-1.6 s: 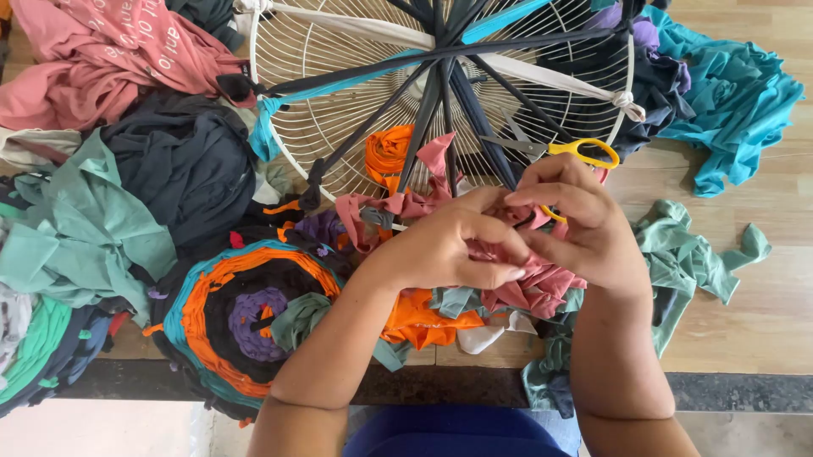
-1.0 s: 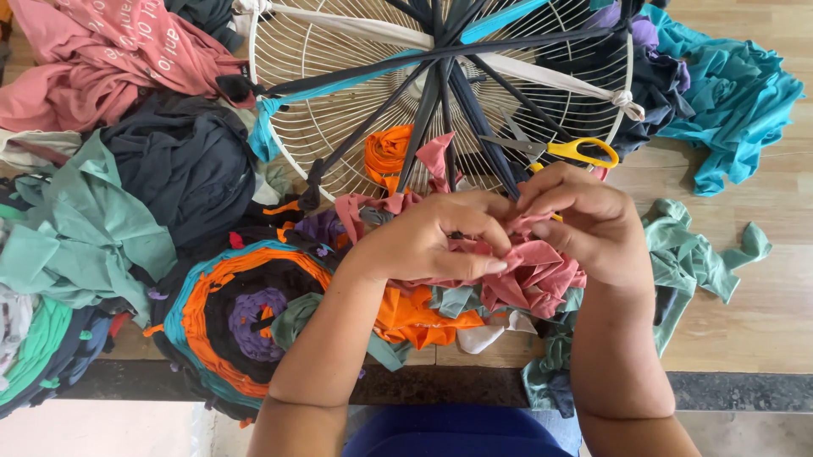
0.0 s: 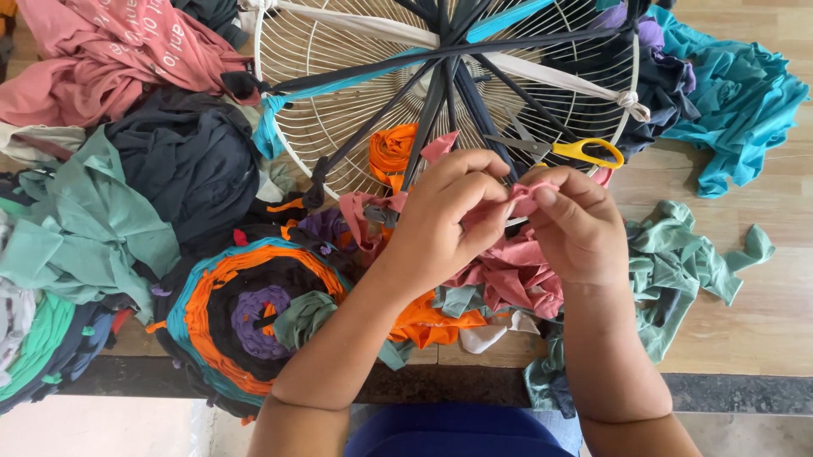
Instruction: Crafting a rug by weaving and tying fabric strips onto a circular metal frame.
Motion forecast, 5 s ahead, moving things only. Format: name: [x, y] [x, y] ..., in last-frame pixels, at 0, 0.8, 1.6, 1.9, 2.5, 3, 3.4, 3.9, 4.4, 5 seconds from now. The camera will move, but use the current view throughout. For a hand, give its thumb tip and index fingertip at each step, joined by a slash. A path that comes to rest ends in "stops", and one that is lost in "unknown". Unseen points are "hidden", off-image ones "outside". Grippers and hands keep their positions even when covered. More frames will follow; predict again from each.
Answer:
pink fabric strip: [526, 196] [538, 189] [526, 197] [519, 195] [511, 202] [514, 223] [536, 210] [538, 229] [534, 209] [538, 211]
left hand: [513, 207]/[496, 199] [522, 210]/[519, 189] [512, 203]/[503, 191] [502, 201]/[494, 191] [500, 197]/[503, 187] [501, 235]/[508, 219] [510, 243]/[511, 229] [491, 268]/[496, 259] [518, 220]/[512, 211] [522, 226]/[523, 211]
right hand: [548, 191]/[537, 185] [543, 197]/[539, 184] [528, 200]/[526, 190] [524, 200]/[521, 192] [507, 208]/[519, 208] [522, 224]/[523, 213] [555, 214]/[551, 204] [579, 200]/[566, 205] [572, 211]/[561, 185] [548, 216]/[544, 206]

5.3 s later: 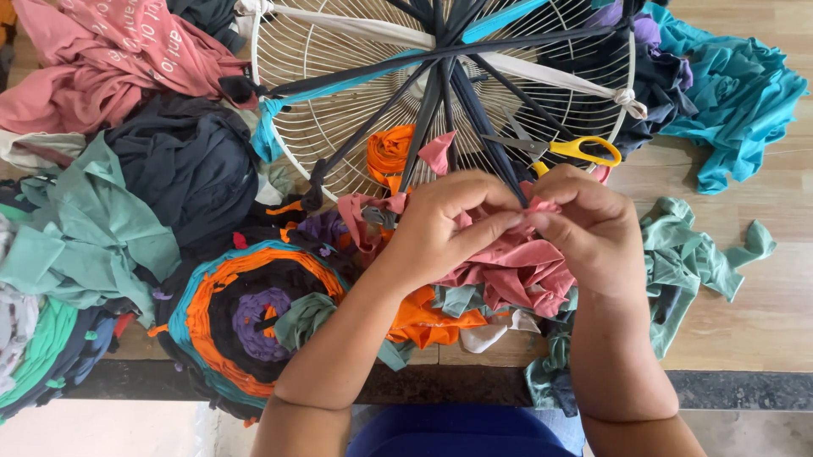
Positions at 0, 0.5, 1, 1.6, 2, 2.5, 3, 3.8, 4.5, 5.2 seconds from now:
yellow-handled scissors: [546, 150] [546, 150] [546, 150] [546, 150] [546, 150] [546, 150] [543, 154] [535, 187] [528, 167] [526, 179]
pink fabric strip: [535, 212] [556, 192] [544, 125] [562, 167] [534, 166] [447, 176] [454, 179] [450, 161] [513, 217] [478, 188]
left hand: [517, 220]/[514, 214] [540, 237]/[523, 225] [332, 105]/[333, 103] [442, 190]/[458, 175] [360, 127]/[365, 118] [427, 173]/[436, 149] [448, 151]/[432, 137] [436, 153]/[450, 153] [531, 244]/[541, 185] [465, 171]/[486, 167]
right hand: [533, 220]/[537, 214] [636, 170]/[624, 173] [774, 133]/[747, 136] [665, 154]/[665, 160] [703, 204]/[678, 204] [573, 193]/[580, 180] [562, 209]/[569, 200] [544, 201]/[554, 193] [523, 223]/[531, 208] [526, 192]/[537, 166]

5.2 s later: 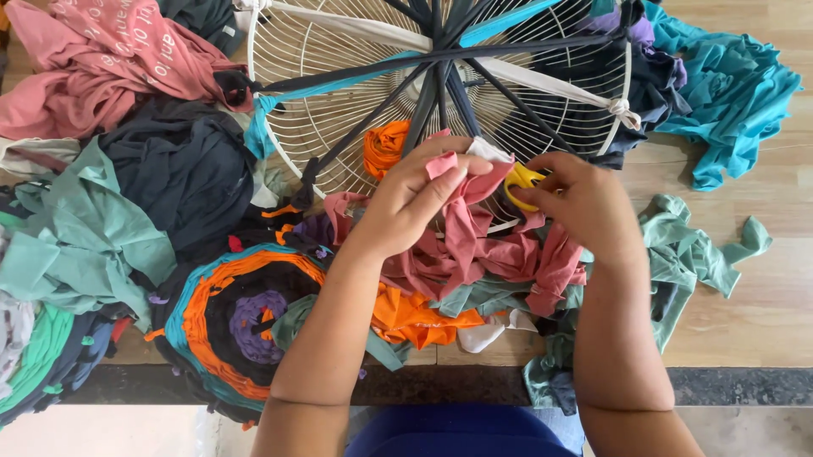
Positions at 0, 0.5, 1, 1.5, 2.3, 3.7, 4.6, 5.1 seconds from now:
yellow-handled scissors: [521, 180] [542, 180] [609, 126] [627, 157] [620, 144] [498, 201] [504, 187] [507, 185]
pink fabric strip: [473, 190] [470, 182] [485, 200] [491, 203] [528, 207] [406, 157] [419, 157] [420, 159]
left hand: [459, 174]/[480, 170] [456, 164]/[482, 155] [469, 172]/[501, 178] [483, 182]/[502, 161] [507, 222]/[519, 216] [362, 123]/[395, 100] [381, 130]/[413, 123] [389, 135]/[421, 132]
right hand: [521, 193]/[532, 167] [556, 203]/[567, 167] [544, 181]/[557, 130] [534, 182]/[567, 143] [561, 194]/[581, 142] [508, 245]/[493, 200] [519, 237]/[501, 186] [517, 231]/[509, 186]

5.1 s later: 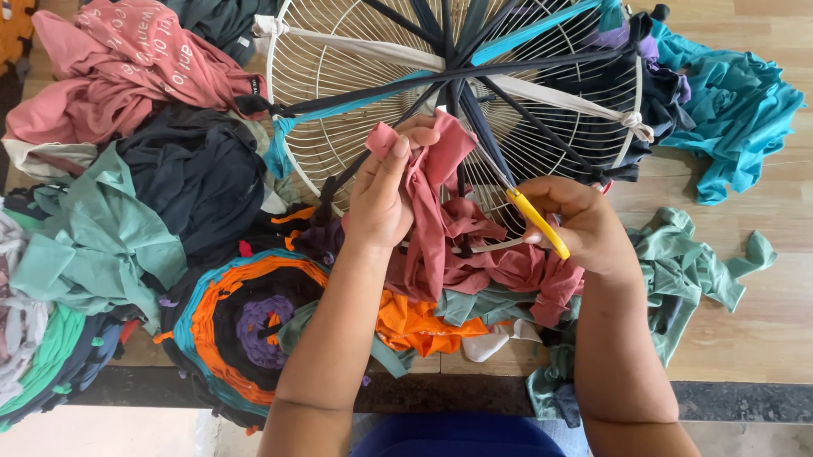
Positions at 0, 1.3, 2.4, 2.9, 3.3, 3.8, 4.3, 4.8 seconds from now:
yellow-handled scissors: [513, 194] [514, 206] [516, 205] [524, 202] [522, 204] [563, 147] [549, 149] [549, 149]
pink fabric strip: [429, 168] [432, 180] [440, 188] [440, 188] [443, 194] [456, 204] [498, 205] [499, 196]
left hand: [400, 144]/[431, 141] [409, 151]/[438, 149] [424, 161]/[454, 163] [429, 162]/[455, 166] [436, 168]/[458, 178] [444, 179]/[468, 174] [485, 198]/[507, 182] [393, 205]/[429, 205]
right hand: [523, 239]/[515, 195] [539, 247]/[510, 209] [534, 247]/[517, 207] [537, 242]/[525, 203] [536, 247]/[524, 205] [569, 185]/[579, 147] [523, 229]/[533, 202] [707, 135]/[691, 135]

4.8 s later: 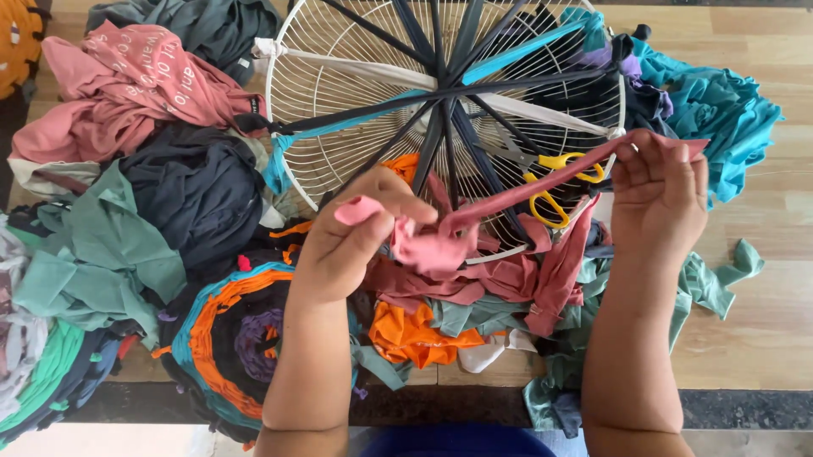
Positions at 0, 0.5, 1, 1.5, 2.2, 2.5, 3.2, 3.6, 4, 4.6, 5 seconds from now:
pink fabric strip: [489, 207] [512, 232] [524, 234] [518, 221] [540, 209] [513, 220] [517, 225] [525, 235] [519, 226] [523, 219] [525, 218]
left hand: [385, 217]/[420, 216] [497, 266]/[495, 254] [500, 265]/[493, 256] [403, 199]/[409, 195] [388, 168]/[377, 122] [501, 244]/[510, 161] [507, 234]/[514, 211] [517, 244]/[514, 228] [510, 238]/[513, 224] [507, 228]/[512, 215] [515, 236]/[516, 221]
right hand: [687, 147]/[672, 147] [523, 244]/[519, 230] [524, 246]/[542, 218] [652, 175]/[647, 186] [664, 165]/[662, 174] [549, 251]/[539, 247] [534, 242]/[529, 230] [532, 233]/[530, 223] [530, 235]/[527, 224] [540, 221]/[531, 215] [538, 223]/[533, 212]

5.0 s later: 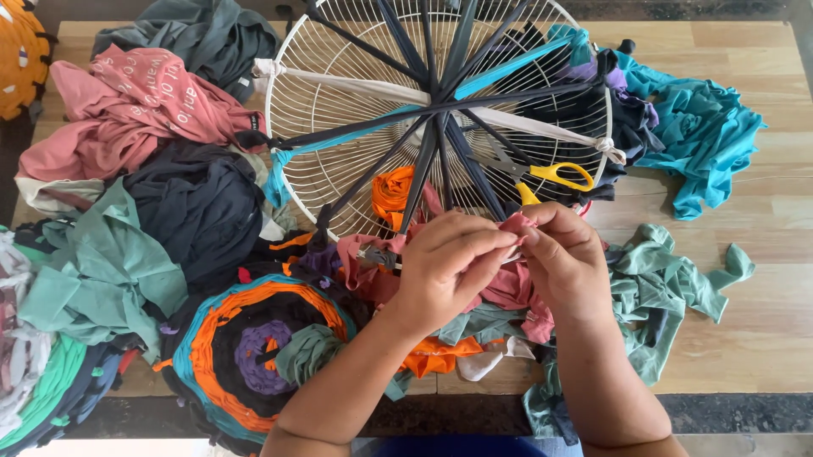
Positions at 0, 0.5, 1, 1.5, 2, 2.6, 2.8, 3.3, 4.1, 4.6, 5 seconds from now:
pink fabric strip: [517, 227] [518, 241] [513, 251] [516, 246] [505, 251] [524, 251] [550, 217] [495, 242] [499, 246] [545, 225] [500, 247]
left hand: [508, 244]/[507, 230] [505, 251]/[505, 238] [500, 257]/[492, 248] [501, 255]/[504, 246] [498, 249]/[496, 239] [503, 263]/[502, 254] [476, 236]/[473, 237] [475, 248]/[473, 240] [487, 253]/[499, 233] [468, 241]/[469, 231] [482, 247]/[492, 236]
right hand: [530, 232]/[525, 221] [522, 247]/[518, 242] [513, 262]/[522, 247] [521, 252]/[525, 245] [508, 262]/[513, 253] [544, 239]/[536, 243] [654, 184]/[631, 191] [513, 252]/[512, 242] [501, 257]/[502, 242] [668, 185]/[642, 198] [510, 253]/[506, 240]

